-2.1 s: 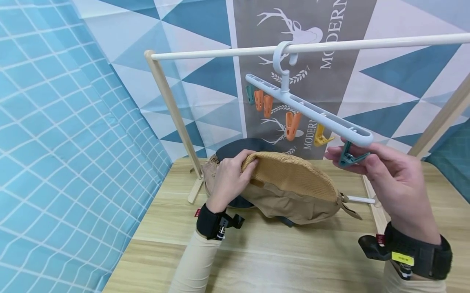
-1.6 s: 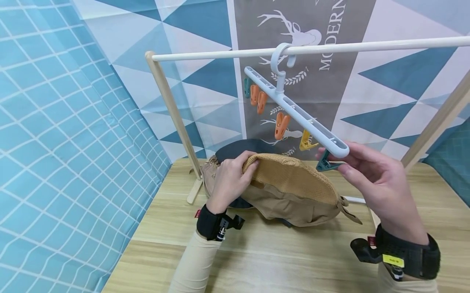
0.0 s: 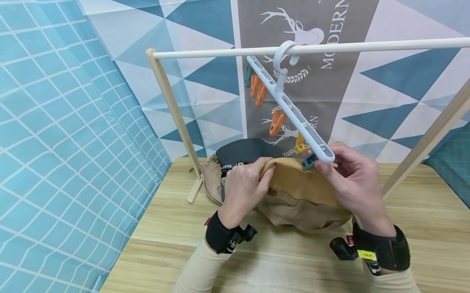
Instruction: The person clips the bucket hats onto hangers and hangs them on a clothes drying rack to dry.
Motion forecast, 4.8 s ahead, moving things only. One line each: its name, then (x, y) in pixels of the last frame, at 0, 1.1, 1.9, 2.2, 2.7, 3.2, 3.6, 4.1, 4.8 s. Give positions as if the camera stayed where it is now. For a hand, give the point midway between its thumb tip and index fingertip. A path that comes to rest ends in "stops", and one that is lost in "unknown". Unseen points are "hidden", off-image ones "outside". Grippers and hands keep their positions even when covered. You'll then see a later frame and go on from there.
tan bucket hat: (305, 195) (307, 193) (312, 185) (318, 181) (323, 179) (321, 186) (322, 192) (322, 196) (321, 200)
left hand: (270, 164) (268, 161) (275, 165) (275, 161) (288, 160) (292, 157) (293, 159) (295, 162) (296, 161)
right hand: (311, 158) (315, 157) (325, 153) (335, 149) (340, 146) (335, 150) (336, 150) (335, 146) (333, 144)

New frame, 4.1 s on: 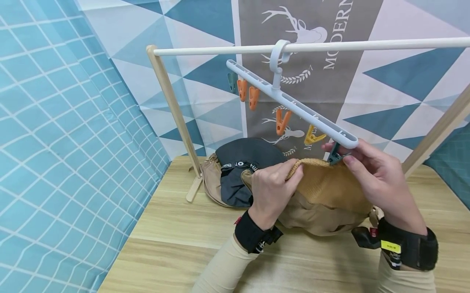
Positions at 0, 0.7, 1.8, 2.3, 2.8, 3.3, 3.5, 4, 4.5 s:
tan bucket hat: (323, 198) (323, 203) (317, 202) (318, 208) (320, 208) (322, 206) (324, 203) (326, 201) (329, 197)
light blue clip hanger: (286, 101) (290, 101) (286, 101) (285, 101) (285, 102) (277, 101) stops
left hand: (297, 163) (297, 163) (299, 163) (305, 166) (304, 165) (302, 164) (302, 163) (301, 167) (294, 177)
right hand: (337, 148) (336, 146) (322, 148) (319, 151) (321, 151) (326, 155) (332, 166) (340, 167) (348, 162)

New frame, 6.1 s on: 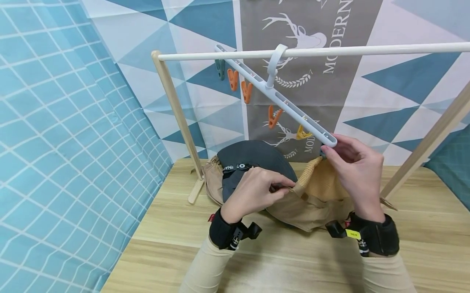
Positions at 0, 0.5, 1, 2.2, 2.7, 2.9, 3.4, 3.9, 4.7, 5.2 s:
tan bucket hat: (317, 197) (321, 191) (323, 189) (317, 167) (329, 169) (338, 172) (360, 180) (361, 183) (347, 184) (349, 178)
light blue clip hanger: (277, 98) (276, 99) (273, 99) (266, 98) (283, 98) (294, 99) (315, 101) (315, 100) (308, 97) (306, 96)
left hand: (288, 190) (291, 186) (295, 184) (312, 190) (312, 192) (311, 192) stops
right hand: (326, 141) (334, 132) (337, 125) (332, 113) (356, 112) (370, 112) (400, 113) (395, 118) (382, 124) (372, 149)

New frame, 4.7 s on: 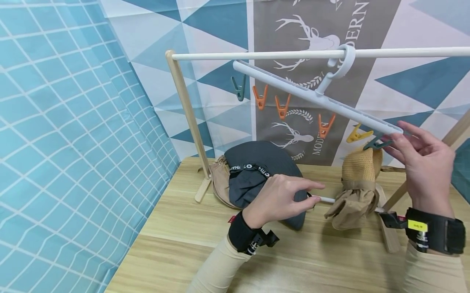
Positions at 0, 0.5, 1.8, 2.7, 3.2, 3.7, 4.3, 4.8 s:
left hand: (319, 194) (318, 193) (294, 184) (246, 160) (238, 161) (238, 171) (238, 177) (238, 176)
right hand: (396, 128) (386, 152) (349, 206) stops

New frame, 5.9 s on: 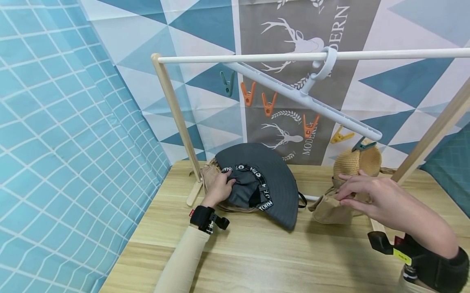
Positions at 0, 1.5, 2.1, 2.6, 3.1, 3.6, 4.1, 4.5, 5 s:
dark gray bucket hat with lettered band: (260, 180) (251, 163) (251, 159) (247, 157) (254, 168) (247, 169) (235, 167) (236, 167) (251, 168)
left hand: (230, 175) (218, 151) (215, 148) (210, 146) (222, 155) (212, 155) (197, 154) (195, 155) (210, 157)

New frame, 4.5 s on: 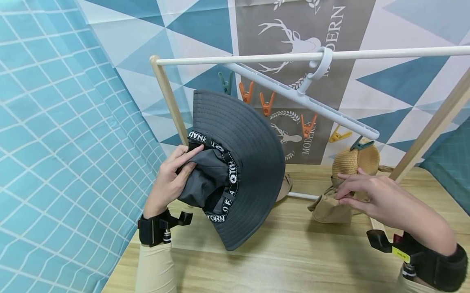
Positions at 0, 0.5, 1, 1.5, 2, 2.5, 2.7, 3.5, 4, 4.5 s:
dark gray bucket hat with lettered band: (234, 167) (249, 167) (266, 176) (272, 176) (282, 178) (289, 181) (289, 180) (305, 171) (310, 162) (304, 162)
left hand: (194, 155) (209, 157) (227, 163) (231, 167) (239, 172) (244, 177) (244, 176) (227, 168) (233, 180) (223, 178)
right hand: (336, 204) (333, 202) (331, 201) (333, 188) (339, 168) (320, 181) (318, 186) (344, 177) (348, 173) (343, 174)

